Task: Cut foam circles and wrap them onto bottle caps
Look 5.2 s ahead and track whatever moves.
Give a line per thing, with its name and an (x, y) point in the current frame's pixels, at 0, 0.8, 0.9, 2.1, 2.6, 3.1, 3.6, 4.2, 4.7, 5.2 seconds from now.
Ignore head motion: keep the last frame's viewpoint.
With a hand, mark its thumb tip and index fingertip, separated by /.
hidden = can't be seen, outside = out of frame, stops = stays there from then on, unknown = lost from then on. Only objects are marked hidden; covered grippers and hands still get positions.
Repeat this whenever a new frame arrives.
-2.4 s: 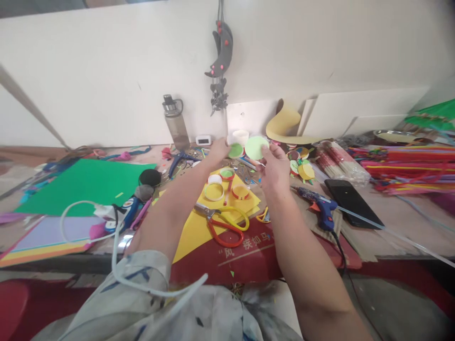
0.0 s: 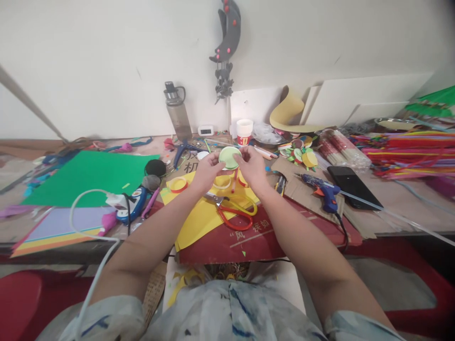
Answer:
white-rimmed cap lined with green foam: (229, 159) (229, 160) (228, 160) (224, 160) (226, 161) (203, 157) (202, 174) (206, 183) stops
light green foam circle piece: (230, 156) (230, 158) (229, 158) (224, 155) (225, 156) (202, 155) (201, 174) (205, 182) stops
red cap with yellow foam circle: (242, 179) (242, 179) (242, 179) (242, 179) (242, 179) (242, 179) (242, 179) (244, 173) (225, 166) (227, 160)
left hand: (232, 163)/(226, 158) (225, 150)/(225, 156) (221, 146)/(226, 155) (218, 144)/(220, 154) (220, 146)/(223, 151) (202, 147)/(202, 145) (200, 167)/(203, 167) (201, 176)/(200, 175) (200, 176)/(201, 175) (216, 152)/(212, 161)
right hand: (234, 155)/(237, 155) (229, 155)/(234, 156) (227, 155)/(234, 156) (230, 148)/(235, 156) (231, 147)/(236, 156) (227, 176)/(228, 170) (251, 159)/(252, 155) (243, 181)/(240, 171) (230, 164)/(227, 159) (232, 147)/(231, 160)

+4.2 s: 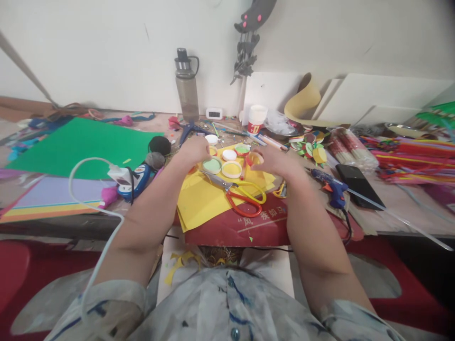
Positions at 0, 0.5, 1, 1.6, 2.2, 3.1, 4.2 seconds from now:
red cap with yellow foam circle: (255, 160) (240, 148) (242, 142) (214, 108) (214, 108) (229, 127) (211, 117)
left hand: (207, 159)/(206, 157) (206, 159)/(207, 158) (230, 133)/(224, 143) (205, 109)/(204, 109) (207, 107)/(204, 110) (225, 129)/(219, 127) (211, 118)/(204, 120)
right hand: (251, 169)/(249, 158) (245, 148)/(241, 142) (248, 129)/(244, 144) (261, 123)/(259, 127) (261, 133)/(264, 130) (248, 139)/(260, 119) (249, 157)/(245, 159)

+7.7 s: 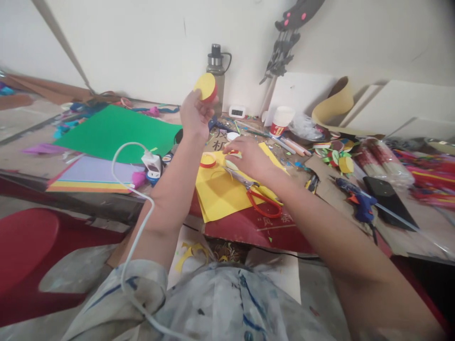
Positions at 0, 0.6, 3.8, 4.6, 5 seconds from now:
red cap with yellow foam circle: (206, 87) (217, 103) (230, 117) (236, 123) (248, 125)
red cap with yellow foam circle: (208, 160) (239, 138) (234, 160) stops
white bottle cap: hidden hidden (252, 150) (254, 140) (263, 122)
left hand: (199, 84)/(203, 83) (214, 102)/(213, 100) (227, 115)/(223, 111) (247, 125)/(238, 124) (254, 119)/(252, 119)
right hand: (225, 156)/(222, 158) (245, 133)/(246, 137) (246, 153)/(241, 149) (251, 140)/(253, 139) (264, 119)/(262, 111)

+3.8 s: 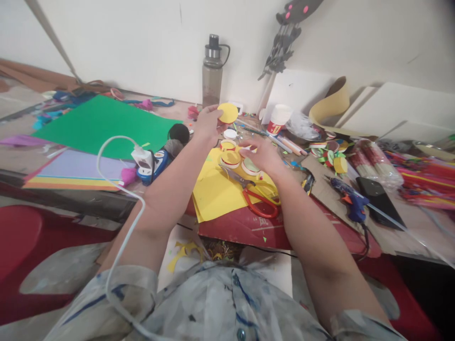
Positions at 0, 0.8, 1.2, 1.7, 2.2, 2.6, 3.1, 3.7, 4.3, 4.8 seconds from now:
red cap with yellow foam circle: (227, 114) (233, 120) (245, 122) (249, 121) (251, 123) (252, 121) (256, 122) (256, 124) (256, 124) (256, 120)
white bottle cap: (249, 149) (252, 139) (264, 119) (257, 120) (258, 124) (256, 124) (258, 127) (260, 125) (260, 125) (261, 121)
left hand: (224, 111)/(221, 107) (245, 122)/(235, 120) (252, 116)/(250, 116) (254, 128)/(257, 113) (257, 129)/(259, 123) (257, 129)/(258, 117) (258, 132)/(260, 120) (260, 126)/(261, 115) (258, 123)/(260, 120) (259, 130)/(262, 117)
right hand: (242, 151)/(238, 147) (248, 139)/(250, 137) (263, 116)/(260, 108) (253, 127)/(254, 111) (249, 131)/(254, 115) (262, 126)/(264, 119) (263, 129)/(264, 121) (264, 126)/(265, 122) (262, 126)/(265, 123) (260, 125)/(267, 123)

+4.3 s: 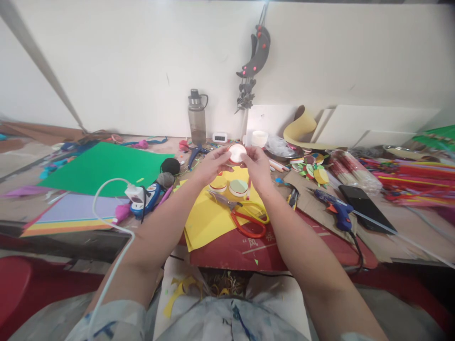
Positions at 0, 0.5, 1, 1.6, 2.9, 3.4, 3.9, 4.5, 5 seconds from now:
red cap with yellow foam circle: (234, 153) (232, 150) (236, 158) (237, 159) (202, 149) (202, 150) (208, 153) (225, 153) (229, 155)
white bottle cap: (237, 153) (238, 150) (241, 158) (242, 159) hidden hidden (241, 176) stops
white bottle cap: hidden hidden hidden hidden (216, 161) (215, 161) (226, 145) (231, 154) (235, 157)
left hand: (234, 153)/(238, 149) (235, 159)/(239, 147) (236, 163)/(242, 160) (237, 162)/(243, 155) (196, 141)/(205, 144) (195, 139)/(204, 144) (205, 143)/(210, 148) (228, 152)/(229, 144) (234, 165)/(235, 146)
right hand: (240, 154)/(244, 151) (238, 153)/(245, 150) (246, 153)/(244, 153) (250, 153)/(248, 153) (233, 167)/(231, 167) (222, 165)/(219, 166) (232, 144)/(231, 144) (238, 153)/(238, 152) (236, 156)/(241, 157)

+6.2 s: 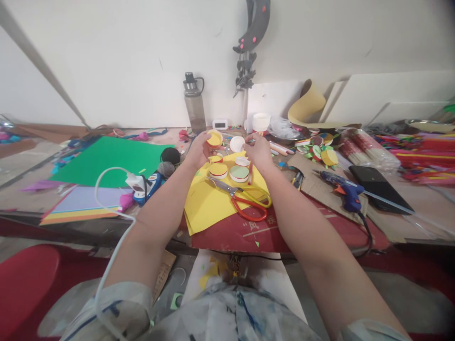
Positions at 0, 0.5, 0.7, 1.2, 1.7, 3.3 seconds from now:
red cap with yellow foam circle: (214, 139) (205, 147) (206, 150) (204, 154) (209, 153) (209, 156)
small red cap with yellow foam: (215, 159) (215, 159) (215, 159) (217, 156) (228, 141) hidden
left hand: (215, 131)/(217, 131) (204, 143)/(205, 142) (202, 146)/(206, 146) (205, 152)/(206, 151) (208, 150)/(210, 146) (210, 151)/(209, 150)
right hand: (245, 146)/(244, 143) (246, 150)/(243, 148) (245, 150)/(243, 148) (225, 158)/(222, 163) (236, 146)/(230, 149) (239, 179)/(231, 164)

